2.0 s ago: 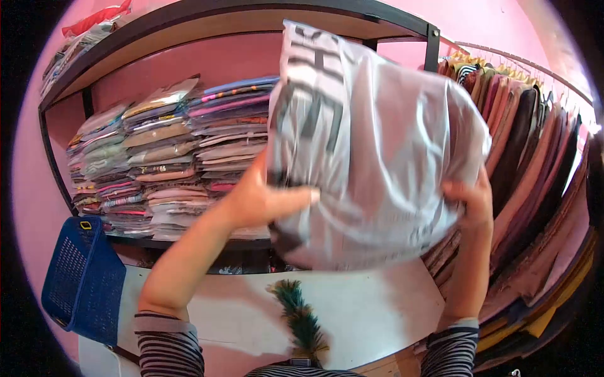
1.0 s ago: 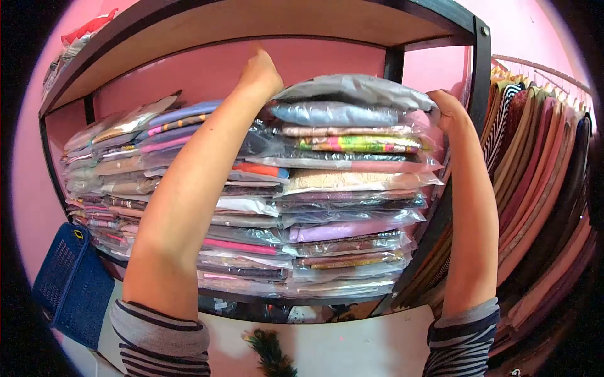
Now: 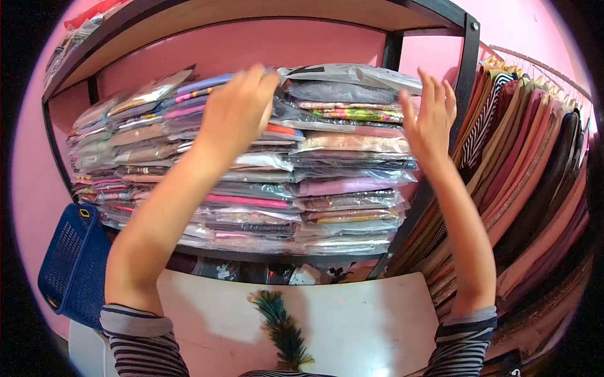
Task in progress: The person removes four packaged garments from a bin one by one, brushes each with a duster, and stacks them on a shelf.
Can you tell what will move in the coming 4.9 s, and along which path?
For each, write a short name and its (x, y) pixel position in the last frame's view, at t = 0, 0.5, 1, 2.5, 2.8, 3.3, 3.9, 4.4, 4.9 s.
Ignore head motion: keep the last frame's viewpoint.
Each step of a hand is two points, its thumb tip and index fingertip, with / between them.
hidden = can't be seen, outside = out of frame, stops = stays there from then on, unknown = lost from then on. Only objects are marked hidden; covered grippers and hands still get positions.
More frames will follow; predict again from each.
bagged grey garment with small heart: hidden hidden hidden outside outside outside hidden hidden (130, 366)
left hand: (265, 97)/(272, 83) (197, 352)/(194, 345) outside unknown
right hand: (404, 96)/(422, 72) (324, 363)/(330, 349) outside (161, 370)/(148, 346) (158, 374)/(147, 350) (158, 375)/(147, 352) (158, 376)/(146, 352) (97, 355)/(104, 360) (134, 370)/(141, 356)

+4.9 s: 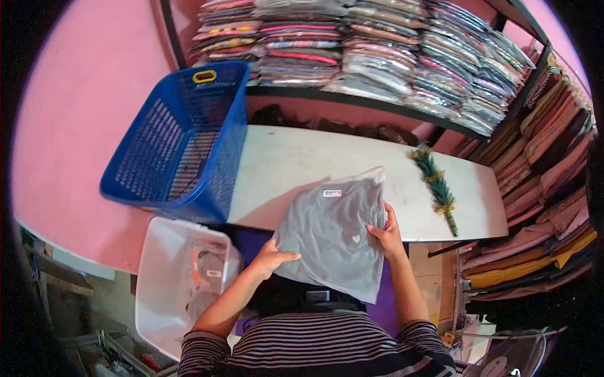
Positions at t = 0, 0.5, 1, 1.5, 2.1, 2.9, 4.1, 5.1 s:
bagged grey garment with small heart: (335, 236) (375, 194) (378, 193) (377, 192) (371, 195) (387, 186) (359, 194) (365, 192)
green and yellow feather duster: (439, 189) (436, 186) (376, 224) (381, 226) (397, 161) (445, 194) (388, 162) (393, 162)
left hand: (301, 256)/(292, 232) (344, 215)/(333, 214) (339, 229)/(332, 223) (335, 234)/(329, 223) (337, 234)/(329, 224) (384, 174)/(370, 166) (328, 231)/(322, 227) (329, 228)/(328, 220)
right hand: (367, 227)/(378, 201) (437, 206)/(455, 197) (414, 223)/(412, 220) (420, 234)/(418, 229) (407, 187)/(406, 190) (447, 219)/(446, 221) (408, 188)/(409, 191) (406, 188)/(407, 192)

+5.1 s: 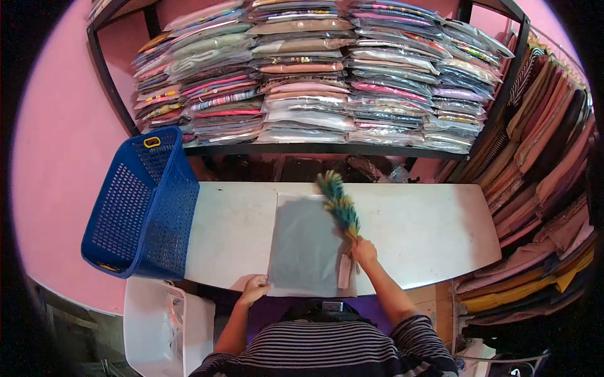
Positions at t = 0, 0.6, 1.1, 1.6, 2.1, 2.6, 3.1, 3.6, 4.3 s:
bagged grey garment with small heart: (311, 245) (312, 241) (307, 235) (310, 244) (310, 243) (309, 243) (310, 239) (303, 223) (323, 228)
green and yellow feather duster: (342, 210) (402, 252) (399, 252) (327, 223) (352, 253) (360, 215) (399, 222) stops
left hand: (270, 286)/(270, 278) (290, 237)/(289, 231) (342, 263)/(342, 238) (276, 286)/(272, 284) (268, 287)/(267, 284) (271, 234)/(269, 235) (282, 191)/(282, 196) (268, 182)/(273, 181) (283, 270)/(291, 266)
right hand: (354, 240)/(357, 243) (397, 284)/(395, 288) (398, 283)/(395, 283) (354, 256)/(360, 246) (379, 289)/(380, 281) (370, 250)/(373, 247) (341, 200)/(349, 199) (338, 182)/(336, 185) (380, 260)/(385, 251)

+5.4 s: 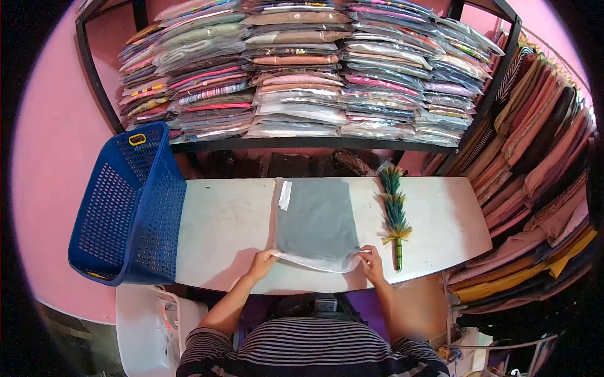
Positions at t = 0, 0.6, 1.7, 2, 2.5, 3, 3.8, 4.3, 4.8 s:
bagged grey garment with small heart: (317, 224) (318, 228) (315, 239) (313, 238) (364, 227) (508, 106) (488, 29) (456, 23) (455, 25)
left hand: (277, 257)/(279, 255) (266, 167)/(270, 170) (280, 260)/(269, 249) (290, 261)/(280, 250) (346, 247)/(342, 229) (510, 120)/(508, 94) (479, 16)/(471, 3) (437, 4)/outside (437, 11)/outside
right hand: (360, 261)/(358, 253) (384, 176)/(378, 183) (390, 272)/(398, 264) (339, 271)/(354, 264) (400, 255)/(403, 238) (537, 154)/(538, 137) (509, 40)/(508, 29) (482, 28)/(480, 23) (483, 32)/(486, 33)

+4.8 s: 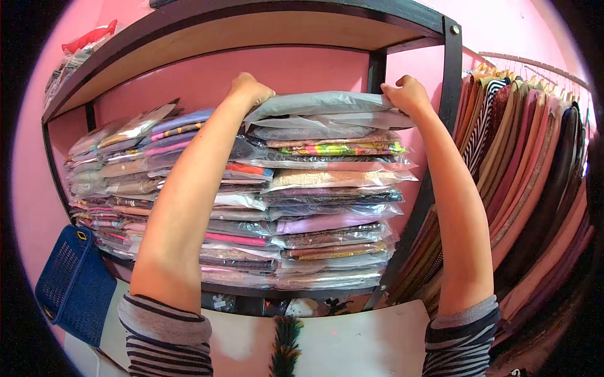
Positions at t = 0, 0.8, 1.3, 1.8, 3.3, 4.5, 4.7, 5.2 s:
left hand: (274, 95)/(248, 85) (189, 363)/(187, 356) unknown
right hand: (386, 89)/(399, 89) outside/(347, 374) outside outside outside/(156, 374) unknown

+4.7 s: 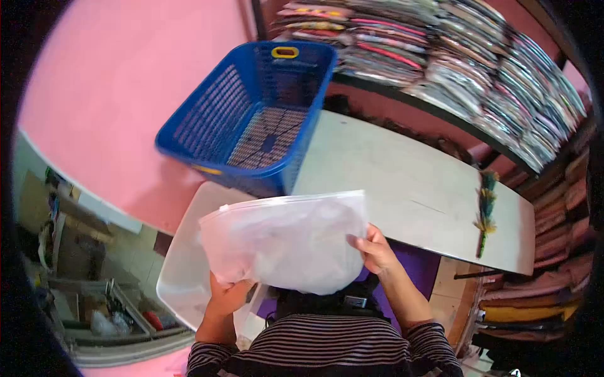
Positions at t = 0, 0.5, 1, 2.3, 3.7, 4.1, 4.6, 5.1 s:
frosted garment bag with red UNIQLO logo: (286, 241) (460, 151) (433, 194) (428, 199) (454, 165) (459, 173) (438, 196) (433, 195)
green and yellow feather duster: (486, 210) (486, 210) (486, 210) (437, 195) (491, 192) (491, 192) (461, 186) (421, 214)
left hand: (254, 275)/(245, 249) (425, 141)/(421, 134) (385, 219)/(385, 215) (387, 236)/(383, 229) (435, 145)/(432, 141) (410, 189)/(420, 188) (400, 220)/(394, 212) (392, 232)/(389, 225)
right hand: (356, 240)/(346, 221) (489, 161)/(491, 156) (473, 241)/(476, 235) (448, 238)/(451, 238) (476, 167)/(477, 163) (482, 211)/(485, 201) (470, 228)/(471, 224) (453, 236)/(452, 233)

